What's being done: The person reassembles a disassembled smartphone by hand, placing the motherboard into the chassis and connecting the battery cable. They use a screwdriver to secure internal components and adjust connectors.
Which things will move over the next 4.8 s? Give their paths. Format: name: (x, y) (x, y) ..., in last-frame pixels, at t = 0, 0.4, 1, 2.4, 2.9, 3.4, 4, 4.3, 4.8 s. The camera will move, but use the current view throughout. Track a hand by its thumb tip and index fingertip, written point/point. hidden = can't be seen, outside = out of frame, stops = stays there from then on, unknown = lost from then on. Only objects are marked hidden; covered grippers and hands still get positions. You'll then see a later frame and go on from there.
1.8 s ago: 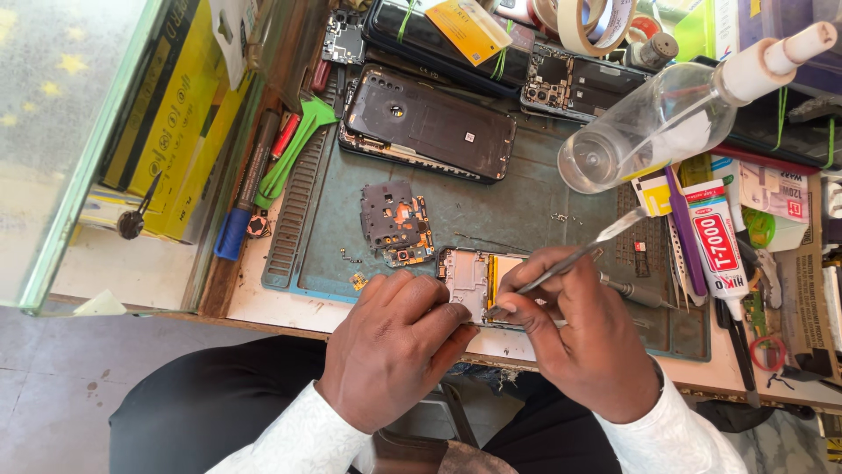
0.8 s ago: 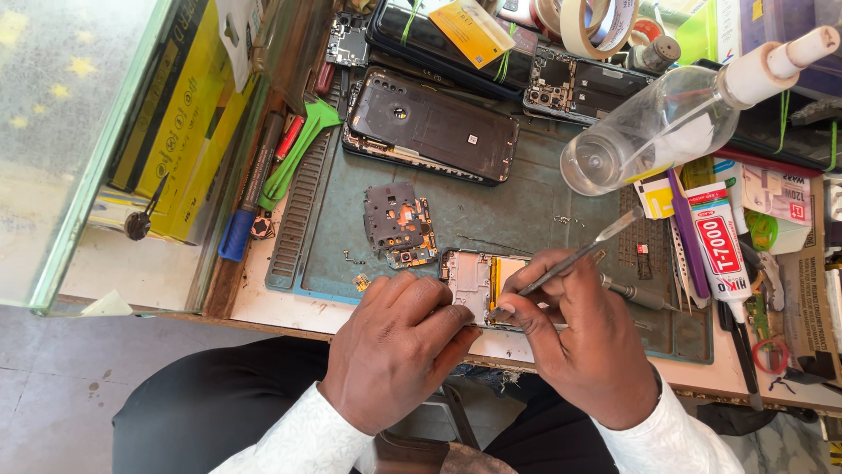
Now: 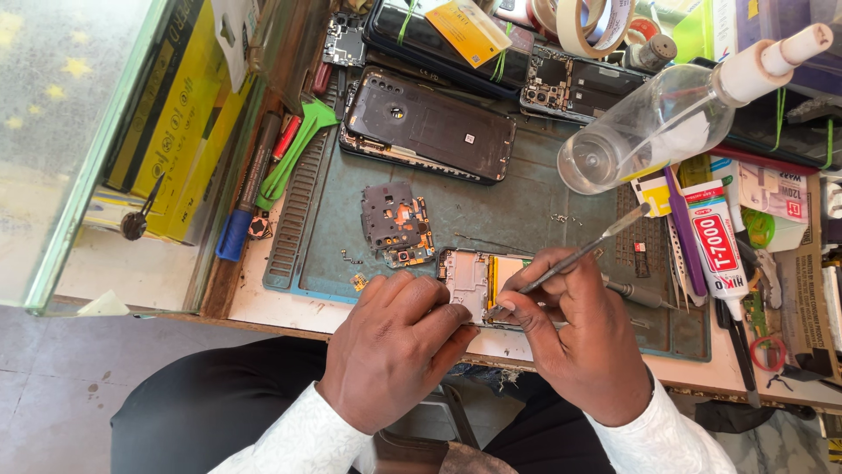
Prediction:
metal pry tool: (579, 254) (580, 256) (706, 267) hidden hidden hidden hidden hidden hidden
open phone chassis with battery: (495, 284) (494, 285) (517, 290) (530, 312) (530, 312) (530, 312) outside (544, 393) (541, 304)
left hand: (473, 337)/(459, 321) (473, 338)/(462, 320) (472, 337)/(460, 324) (453, 473)/(456, 461) outside outside outside outside (404, 245)/(403, 193)
right hand: (514, 295)/(534, 271) (509, 298)/(533, 271) (589, 291)/(613, 270) (720, 330)/(747, 307) (737, 423)/(753, 411) (688, 463)/(701, 456) outside (656, 419)/(671, 421) (629, 310)/(639, 314)

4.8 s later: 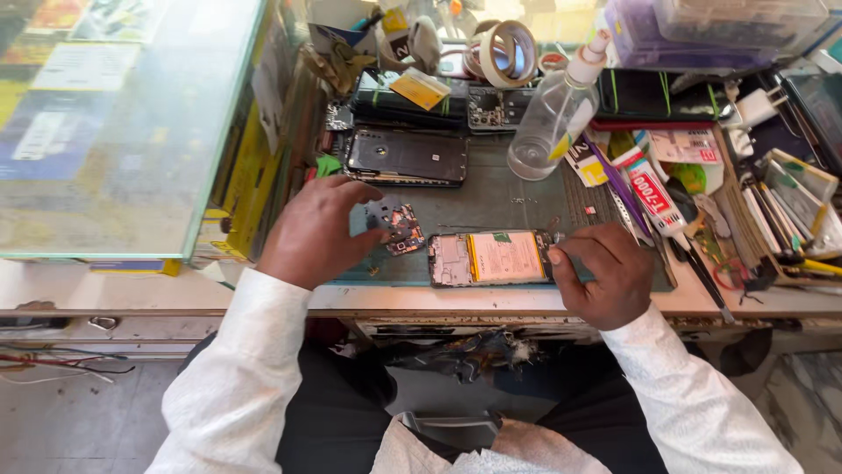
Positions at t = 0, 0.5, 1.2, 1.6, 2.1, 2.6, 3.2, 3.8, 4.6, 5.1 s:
open phone chassis with battery: (491, 258) (461, 244) (461, 244) (461, 244) (461, 244) (461, 244) (461, 244) (461, 244) (468, 242) (470, 239)
copper-colored motherboard: (404, 230) (404, 230) (405, 230) (416, 223) (473, 213) (458, 216) (445, 227) (435, 256) (446, 267) (449, 265)
black perforated motherboard cover: (380, 217) (379, 216) (376, 210) (372, 205) (378, 211) (378, 206) (379, 197) stops
left hand: (384, 234)/(376, 200) (388, 249)/(378, 196) (379, 239)/(376, 186) (369, 232)/(371, 176) (376, 243)/(377, 189) (424, 216)/(422, 194) (426, 225)/(428, 218) (419, 247)/(416, 248) (433, 257)/(425, 254) (435, 257)/(429, 254)
right hand: (558, 250)/(565, 251) (447, 235)/(451, 217) (411, 252)/(404, 199) (423, 245)/(424, 190) (483, 238)/(490, 182) (467, 245)/(480, 192) (453, 251)/(462, 209) (485, 255)/(467, 242) (500, 269)/(465, 264) (499, 269)/(465, 262)

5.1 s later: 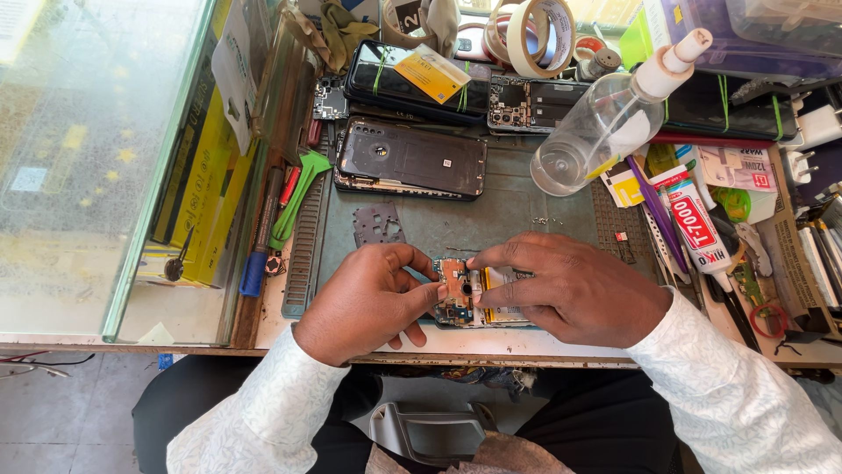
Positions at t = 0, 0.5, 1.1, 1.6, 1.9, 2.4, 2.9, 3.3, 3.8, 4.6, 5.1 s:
open phone chassis with battery: (496, 292) (498, 300) (505, 298) (505, 297) (506, 298) (502, 299) (499, 299) (494, 298) (490, 297) (482, 296) (477, 296)
left hand: (443, 292)/(434, 282) (447, 293)/(442, 283) (451, 296)/(445, 285) (454, 295)/(441, 269) (453, 298)/(437, 271) (446, 308)/(439, 270) (443, 306)/(439, 276) (441, 306)/(436, 272) (431, 302)/(422, 274) (441, 344)/(433, 260) (441, 341)/(431, 265)
right hand: (518, 309)/(479, 300) (516, 306)/(483, 288) (521, 297)/(497, 280) (518, 295)/(501, 275) (512, 296)/(496, 274) (505, 301)/(492, 280) (499, 308)/(485, 293) (498, 312)/(482, 294) (484, 308)/(467, 281) (469, 313)/(445, 288) (483, 311)/(443, 304)

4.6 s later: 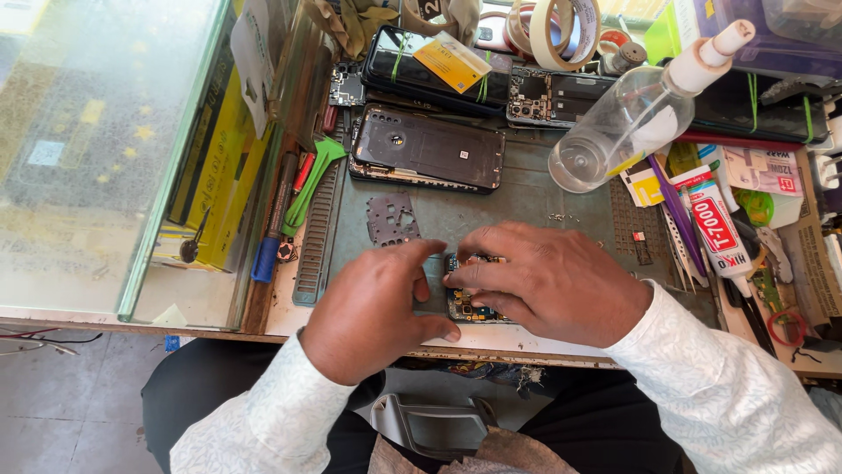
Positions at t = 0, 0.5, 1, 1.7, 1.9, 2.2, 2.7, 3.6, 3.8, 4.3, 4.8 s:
open phone chassis with battery: (495, 291) (490, 291) (489, 291) (495, 303) (493, 303) (499, 293) (496, 297) (508, 292) (511, 293) (513, 299) (514, 299)
left hand: (450, 337)/(445, 252) (451, 334)/(444, 257) (451, 333)/(443, 257) (446, 330)/(443, 260) (446, 329)/(444, 264) (450, 334)/(448, 252) (450, 334)/(438, 258) (451, 333)/(444, 249) (455, 330)/(450, 241) (467, 313)/(455, 243) (456, 299)/(452, 236)
right hand: (480, 307)/(458, 281) (495, 306)/(455, 297) (494, 316)/(455, 304) (465, 323)/(466, 301) (462, 324)/(466, 303) (468, 310)/(469, 289) (475, 279)/(457, 263) (503, 273)/(488, 247) (480, 266)/(467, 246) (463, 269)/(464, 250) (465, 269)/(457, 255)

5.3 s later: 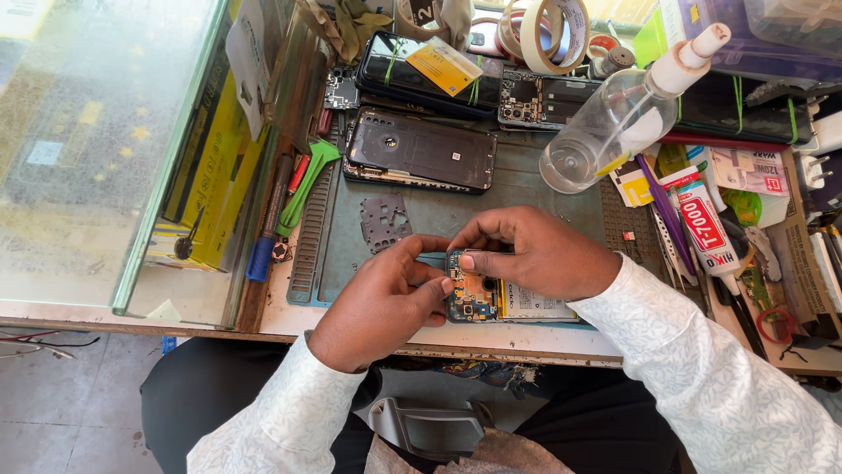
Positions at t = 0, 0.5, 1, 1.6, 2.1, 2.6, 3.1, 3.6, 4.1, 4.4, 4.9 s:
left hand: (452, 285)/(452, 249) (451, 289)/(450, 243) (458, 295)/(453, 241) (463, 313)/(446, 226) (467, 314)/(446, 224) (468, 313)/(448, 220) (464, 313)/(446, 216) (470, 294)/(441, 224) (468, 303)/(454, 250) (468, 297)/(458, 265) (471, 295)/(468, 255)
right hand: (463, 263)/(452, 257) (461, 265)/(450, 259) (457, 264)/(453, 264) (455, 271)/(446, 264) (461, 264)/(450, 261) (461, 262)/(447, 258) (463, 265)/(447, 258) (488, 245)/(453, 230) (519, 224)/(492, 209) (546, 250)/(530, 235) (546, 258)/(529, 255)

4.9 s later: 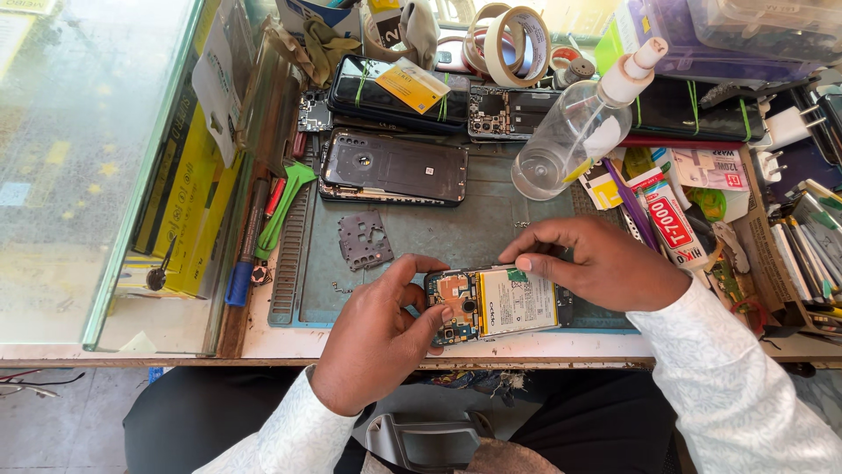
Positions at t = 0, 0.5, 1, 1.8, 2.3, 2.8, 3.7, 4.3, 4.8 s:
left hand: (447, 311)/(443, 270) (446, 310)/(438, 249) (445, 319)/(435, 241) (449, 309)/(449, 262) (450, 311)/(442, 277) (449, 307)/(444, 269) (450, 307)/(438, 273) (452, 307)/(445, 262) (452, 308)/(446, 262)
right hand: (521, 267)/(505, 265) (523, 263)/(501, 250) (513, 270)/(503, 256) (513, 275)/(505, 259) (511, 284)/(498, 256) (509, 341)/(488, 267) (504, 340)/(484, 267) (483, 284)/(470, 265) (478, 287)/(472, 267)

